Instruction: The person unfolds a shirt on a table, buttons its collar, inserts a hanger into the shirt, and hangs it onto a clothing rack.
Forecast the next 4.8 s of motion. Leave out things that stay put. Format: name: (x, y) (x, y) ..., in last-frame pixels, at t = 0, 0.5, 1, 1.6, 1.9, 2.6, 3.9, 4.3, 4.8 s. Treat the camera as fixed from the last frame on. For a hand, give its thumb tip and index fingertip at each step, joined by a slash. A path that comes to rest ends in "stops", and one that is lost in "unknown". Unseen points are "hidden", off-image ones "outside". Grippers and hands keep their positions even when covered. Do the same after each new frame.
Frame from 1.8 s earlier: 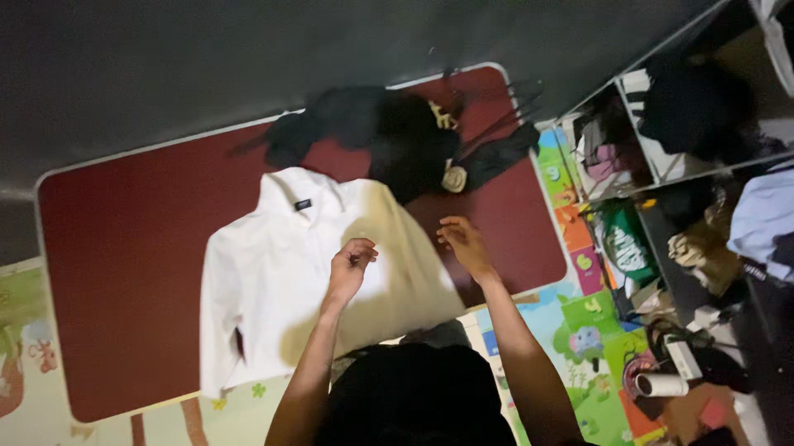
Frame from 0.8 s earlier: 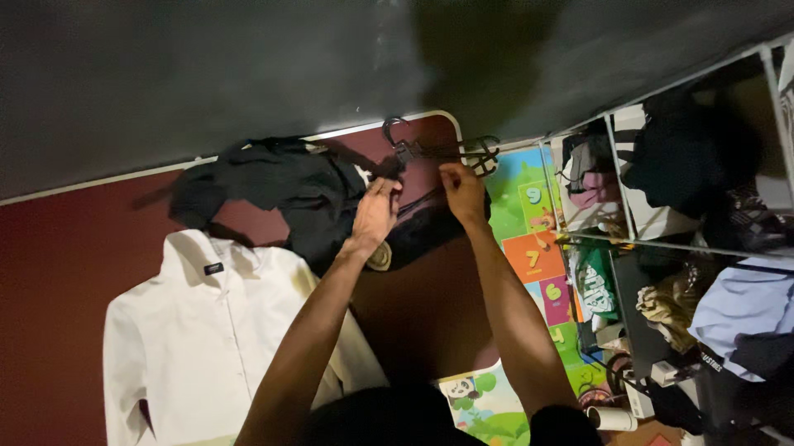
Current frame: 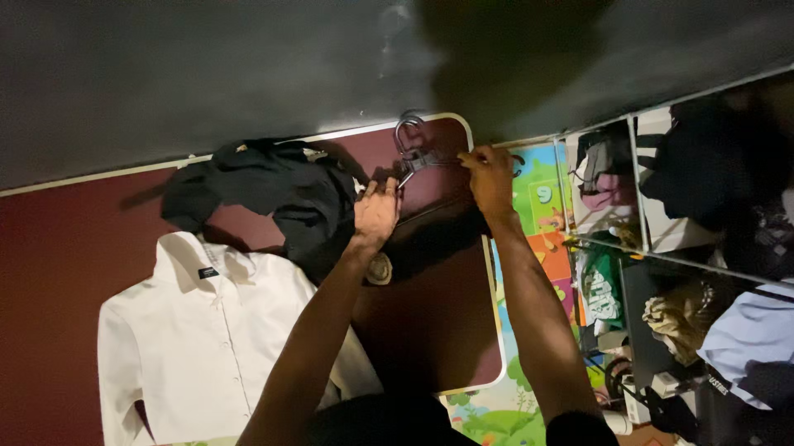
white collared shirt: (221, 347) (221, 347) (221, 347) (221, 347) (221, 347) (250, 381) (175, 443) (204, 425) (215, 417)
black plastic hanger: (424, 171) (443, 201) (331, 311) (223, 422) (204, 423) (248, 340) (176, 368) (163, 386) (131, 390)
left hand: (395, 198)/(390, 188) (378, 212)/(373, 203) (267, 305)/(266, 301) (174, 398)/(169, 397) (157, 407)/(151, 400) (219, 331)/(180, 308) (66, 412)/(68, 397) (94, 405)/(100, 391) (68, 411)/(74, 398)
right hand: (468, 165)/(463, 155) (519, 186)/(503, 170) (378, 286)/(377, 272) (265, 375)/(272, 376) (244, 379)/(249, 383) (276, 307)/(282, 304) (176, 347)/(176, 340) (182, 351)/(181, 332) (259, 332)/(260, 326)

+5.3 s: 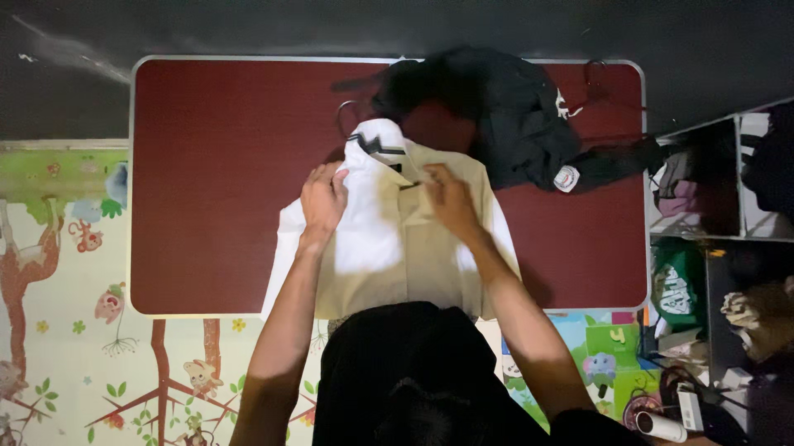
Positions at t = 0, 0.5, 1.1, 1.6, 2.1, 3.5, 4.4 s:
black plastic hanger: (385, 159) (401, 166) (407, 159) (396, 150) (397, 132) stops
left hand: (342, 170)/(342, 163) (361, 173)/(360, 164) (361, 173)/(354, 165) (356, 164)/(351, 156) (391, 198)/(391, 186) (397, 195)/(393, 189) (393, 191)/(393, 187)
right hand: (428, 184)/(425, 168) (406, 189)/(415, 163) (421, 157)/(430, 142) (457, 169)/(456, 165) (452, 156)/(454, 151) (406, 197)/(408, 196) (406, 197)/(403, 194)

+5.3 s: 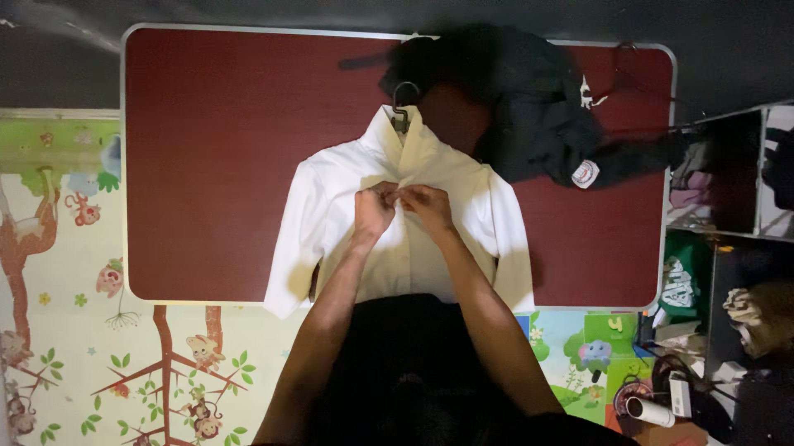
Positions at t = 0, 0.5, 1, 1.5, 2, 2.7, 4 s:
left hand: (394, 193)/(397, 186) (389, 192)/(392, 183) (395, 190)/(393, 186) (398, 203)/(404, 197) (391, 182)/(391, 179) (391, 184)/(387, 181) (390, 160)/(386, 160)
right hand: (406, 192)/(403, 191) (403, 195)/(405, 191) (406, 195)/(407, 190) (403, 186)/(416, 173) (417, 184)/(419, 179) (405, 185)/(411, 174) (404, 165)/(407, 163)

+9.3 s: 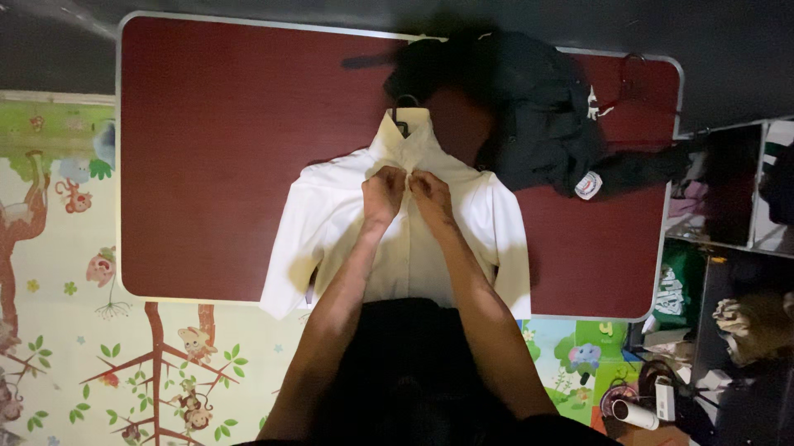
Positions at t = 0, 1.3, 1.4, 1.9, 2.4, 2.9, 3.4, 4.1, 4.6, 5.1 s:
white collared shirt: (404, 230) (404, 223) (405, 222) (404, 232) (404, 238) (401, 246) (399, 262) (398, 271) (400, 262) (402, 258)
black plastic hanger: (402, 128) (402, 128) (402, 128) (402, 128) (402, 128) (401, 171) (397, 218) (406, 223) (405, 208) (405, 188)
left hand: (401, 172)/(399, 175) (368, 137)/(371, 126) (364, 148)/(366, 139) (378, 154)/(377, 160) (361, 159)/(364, 152) (373, 166)/(357, 162) (349, 183)/(344, 212) (350, 200)/(362, 202) (351, 204)/(352, 190) (365, 208)/(364, 200)
right hand: (411, 179)/(409, 176) (451, 153)/(446, 148) (453, 156)/(447, 152) (430, 157)/(437, 157) (445, 160)/(441, 158) (450, 180)/(448, 165) (430, 202)/(433, 198) (453, 194)/(440, 195) (452, 190)/(444, 192) (454, 189)/(448, 185)

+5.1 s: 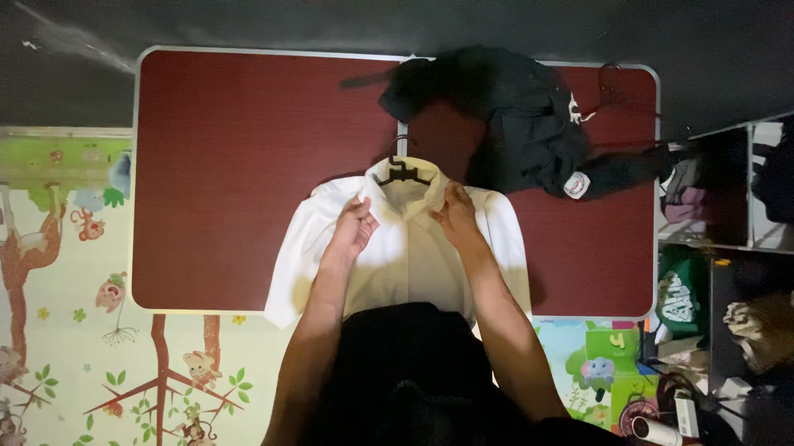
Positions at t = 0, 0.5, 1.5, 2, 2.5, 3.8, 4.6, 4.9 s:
white collared shirt: (403, 250) (401, 252) (404, 253) (401, 254) (410, 251) (439, 324) (422, 336) (420, 343)
black plastic hanger: (403, 176) (402, 177) (401, 193) (403, 200) (418, 173) (463, 244) (487, 266) (459, 277)
left hand: (368, 202)/(367, 197) (364, 181)/(354, 184) (364, 197)/(379, 176) (377, 199)/(384, 190) (366, 218)/(355, 170) (391, 315)/(397, 283) (338, 323)/(330, 308) (353, 335)/(331, 299)
right hand: (451, 186)/(445, 183) (443, 196)/(444, 188) (434, 191)/(428, 182) (418, 205)/(415, 189) (432, 172)/(435, 165) (489, 253)/(492, 245) (514, 281)/(516, 279) (493, 290)/(494, 290)

